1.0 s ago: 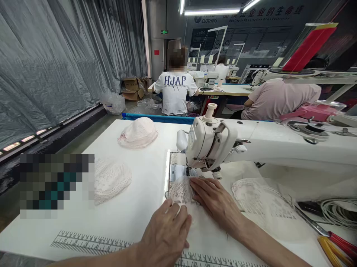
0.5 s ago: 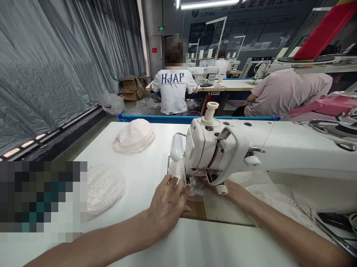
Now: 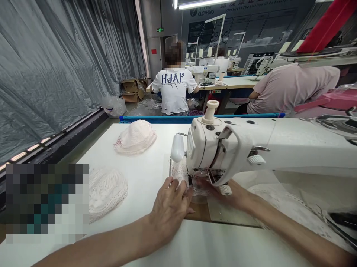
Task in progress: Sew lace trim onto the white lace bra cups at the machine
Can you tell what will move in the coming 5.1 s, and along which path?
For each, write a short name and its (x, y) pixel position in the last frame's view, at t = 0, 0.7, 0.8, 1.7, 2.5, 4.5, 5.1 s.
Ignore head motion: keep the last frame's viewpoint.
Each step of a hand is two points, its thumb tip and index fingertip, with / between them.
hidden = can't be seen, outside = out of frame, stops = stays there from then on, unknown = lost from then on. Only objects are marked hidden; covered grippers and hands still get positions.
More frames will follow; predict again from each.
white lace bra cup: (187, 178) (189, 184) (189, 184) (176, 167) hidden outside outside
left hand: (192, 203)/(191, 187) (177, 201)/(181, 205) (177, 202)/(181, 205) (168, 171)/(167, 181) unknown
right hand: (204, 181)/(196, 185) (200, 212)/(195, 206) (201, 210)/(195, 206) (202, 209)/(193, 204) unknown

